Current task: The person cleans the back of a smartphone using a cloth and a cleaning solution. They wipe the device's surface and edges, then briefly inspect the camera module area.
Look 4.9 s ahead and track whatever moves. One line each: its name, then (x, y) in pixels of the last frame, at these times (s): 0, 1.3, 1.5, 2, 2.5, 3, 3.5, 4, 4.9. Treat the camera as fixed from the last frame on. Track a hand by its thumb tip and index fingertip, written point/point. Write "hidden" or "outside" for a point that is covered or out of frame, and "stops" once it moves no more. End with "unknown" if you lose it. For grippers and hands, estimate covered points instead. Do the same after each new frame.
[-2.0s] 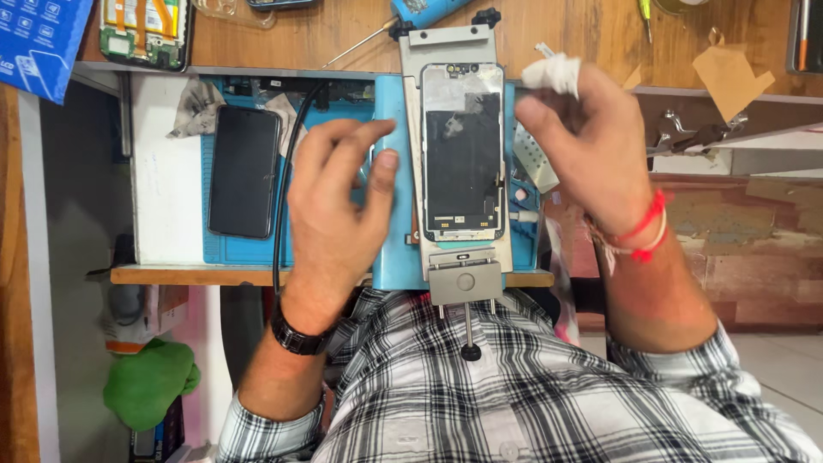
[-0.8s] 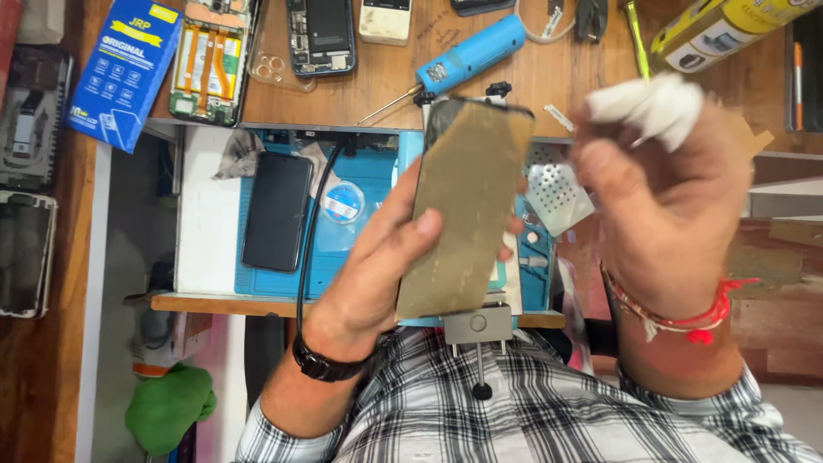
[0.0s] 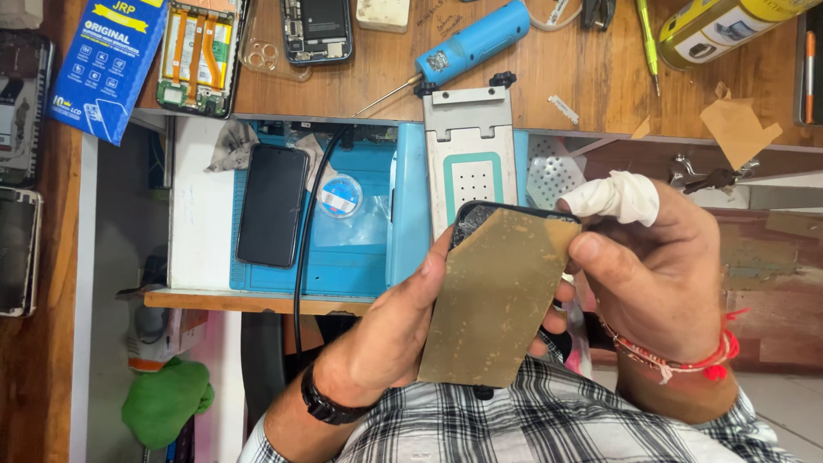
phone screen panel with brown tape: (495, 293) (512, 310) (515, 307) (517, 306) (534, 312) (534, 290) (523, 298) (518, 295) (506, 279)
white cloth: (615, 198) (629, 214) (634, 216) (638, 220) (664, 231) (632, 321) (621, 352) (625, 344) (619, 288)
left hand: (430, 242)/(519, 219) (462, 250)/(548, 233) (466, 252)/(550, 238) (469, 268)/(547, 249) (525, 388)/(526, 254) (543, 356)/(525, 215) (531, 348)/(509, 227) (526, 342)/(517, 224) (518, 335)/(509, 226)
right hand: (584, 240)/(582, 208) (601, 255)/(593, 233) (603, 259)/(595, 236) (600, 261)/(597, 241) (609, 271)/(612, 243) (572, 382)/(583, 302) (548, 386)/(576, 323) (549, 372)/(583, 316) (601, 324)/(574, 279)

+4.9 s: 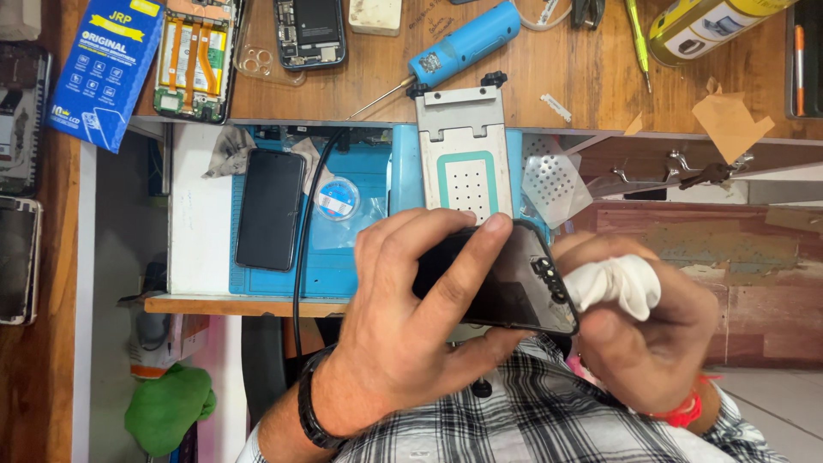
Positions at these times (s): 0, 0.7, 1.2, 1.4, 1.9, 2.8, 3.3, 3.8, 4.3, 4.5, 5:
phone screen panel with brown tape: (502, 277) (503, 270) (506, 273) (508, 273) (507, 274) (510, 273) (507, 275) (513, 284) (500, 285) (488, 280) (471, 281)
white cloth: (615, 284) (600, 244) (595, 236) (592, 235) (585, 234) (587, 252) (594, 254) (595, 251) (574, 259) (568, 253) (559, 256)
left hand: (515, 333)/(502, 224) (500, 322)/(500, 218) (508, 333)/(501, 219) (510, 334)/(502, 220) (515, 334)/(505, 217) (510, 318)/(503, 204) (508, 324)/(508, 213) (512, 330)/(515, 222) (499, 324)/(483, 220) (492, 325)/(465, 218) (484, 324)/(440, 217)
right hand: (596, 321)/(570, 276) (571, 264)/(566, 257) (579, 266)/(568, 256) (579, 266)/(564, 256) (576, 260)/(562, 247) (570, 286)/(556, 271) (576, 284)/(561, 274) (578, 284)/(563, 280) (559, 291)/(544, 266) (550, 286)/(541, 265) (539, 288)/(529, 270)

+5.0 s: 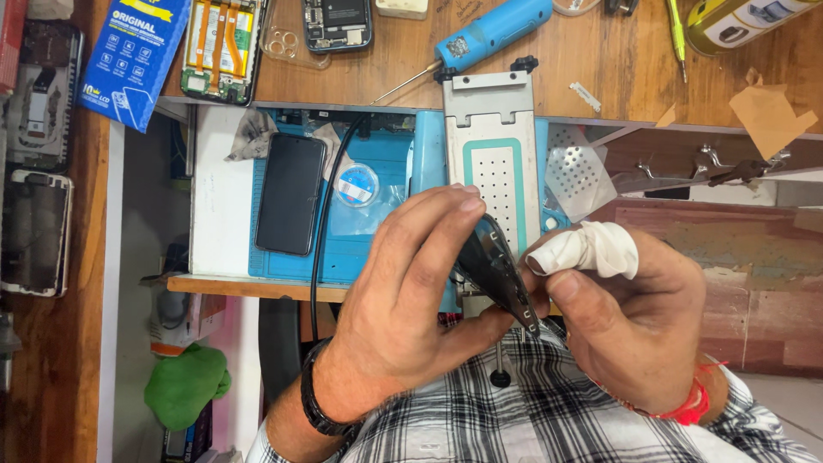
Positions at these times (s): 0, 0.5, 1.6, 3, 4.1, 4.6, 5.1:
phone screen panel with brown tape: (495, 270) (420, 259) (420, 284) (411, 285) (455, 278) (468, 274) (475, 277)
white cloth: (586, 250) (539, 249) (522, 290) (544, 242) (549, 212) (558, 219) (575, 221)
left hand: (505, 315)/(472, 201) (458, 298)/(374, 205) (453, 319)/(365, 233) (438, 333)/(371, 226) (455, 327)/(423, 227) (456, 325)/(432, 230) (458, 328)/(438, 231)
right hand: (564, 280)/(554, 262) (497, 286)/(498, 246) (469, 325)/(486, 281) (525, 260)/(515, 247) (512, 254)/(514, 211) (513, 265)/(523, 232) (520, 264)/(540, 229)

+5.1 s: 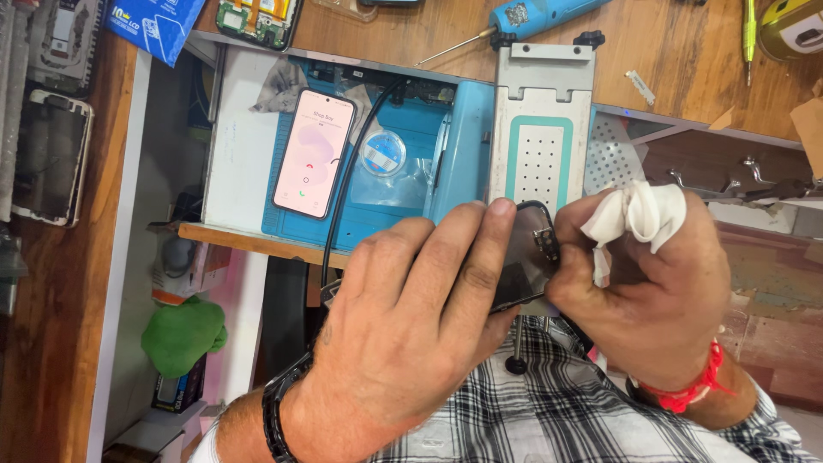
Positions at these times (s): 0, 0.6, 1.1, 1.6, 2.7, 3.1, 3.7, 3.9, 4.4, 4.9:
phone screen panel with brown tape: (521, 261) (520, 261) (521, 258) (530, 256) (521, 259) (531, 256) (528, 257) (530, 257) (520, 262) (429, 228)
white cloth: (635, 215) (674, 209) (665, 205) (693, 233) (690, 206) (673, 206) (708, 225) (719, 226) (727, 202) (694, 208)
left hand: (496, 312)/(501, 206) (496, 311)/(501, 207) (500, 293)/(500, 205) (513, 292)/(503, 210) (496, 286)/(485, 210) (487, 277)/(495, 207) (520, 292)/(498, 215) (521, 293)/(500, 216) (517, 288)/(488, 200) (384, 237)/(457, 155)
right hand: (563, 254)/(595, 219) (571, 255)/(609, 204) (556, 256)/(628, 200) (575, 256)/(617, 228) (568, 246)/(660, 183) (573, 245)/(636, 200) (573, 251)/(679, 204) (581, 248)/(670, 206) (587, 250)/(702, 181) (546, 282)/(650, 185)

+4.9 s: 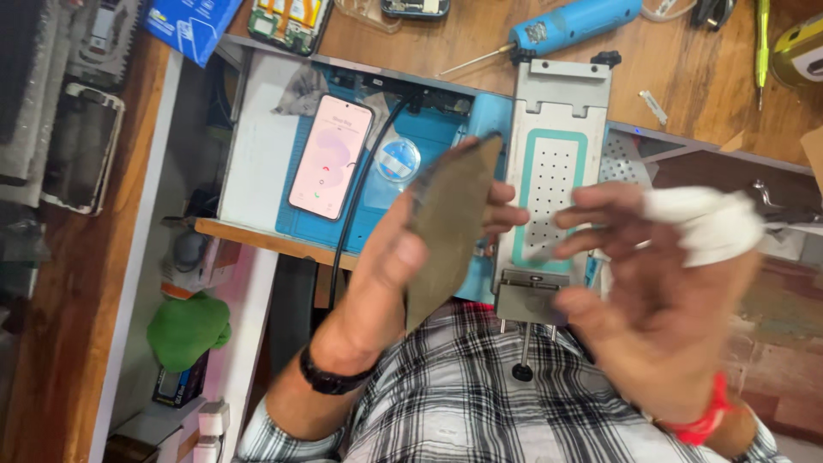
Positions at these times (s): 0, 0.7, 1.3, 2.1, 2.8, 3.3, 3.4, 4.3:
phone screen panel with brown tape: (450, 231) (464, 247) (590, 202) (678, 179) (709, 189) (738, 198) (738, 198) (631, 246)
black smartphone: (331, 156) (331, 156) (331, 156) (331, 156) (331, 156) (284, 167) (255, 182) hidden
white cloth: (703, 221) (609, 228) (724, 203) hidden hidden hidden hidden (732, 201)
left hand: (411, 236)/(478, 165) (385, 211)/(529, 202) (309, 185)/(314, 165) (334, 213)/(301, 187) (342, 209)/(311, 174) (297, 203)/(245, 165) (242, 222)/(214, 185) unknown
right hand: (560, 288)/(662, 199) (527, 295)/(577, 209) (632, 269)/(644, 231) (722, 251)/(716, 213) (760, 251)/(737, 213) (786, 259)/(774, 218) (793, 255)/(775, 210) (688, 273)/(691, 194)

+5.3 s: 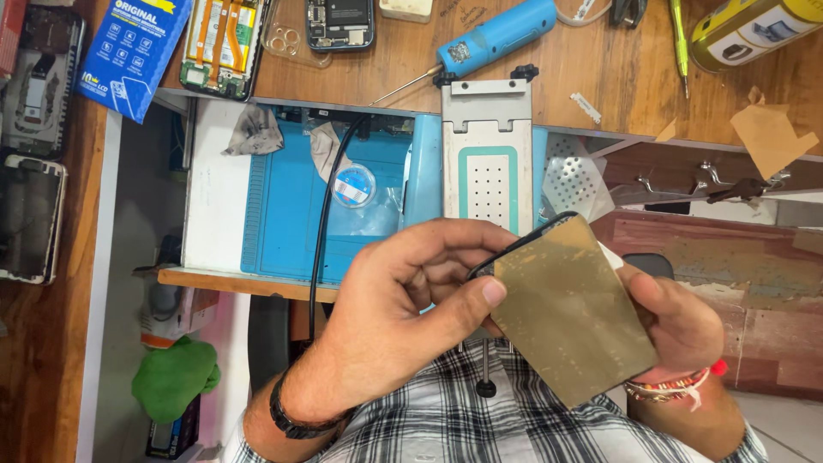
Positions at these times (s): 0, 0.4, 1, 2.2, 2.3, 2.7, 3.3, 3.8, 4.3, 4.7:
phone screen panel with brown tape: (568, 311) (580, 318) (586, 343) (600, 349) (601, 349) (598, 350) (543, 295) (536, 297) stops
white cloth: (611, 257) hidden hidden hidden hidden hidden (556, 303) (551, 309) stops
left hand: (490, 287)/(505, 242) (494, 288)/(509, 239) (493, 279)/(495, 280) (490, 287)/(491, 276) (489, 287)/(491, 277) (494, 286)/(496, 275) (463, 271)/(462, 246) (461, 277)/(467, 265) stops
right hand: (649, 266)/(560, 244) (651, 277)/(527, 298) (643, 297)/(530, 308) (640, 288)/(512, 316) (640, 288)/(513, 312) (651, 301)/(516, 307) (520, 354)/(525, 280) (517, 345)/(528, 283) (522, 348)/(530, 291) (529, 342)/(543, 298)

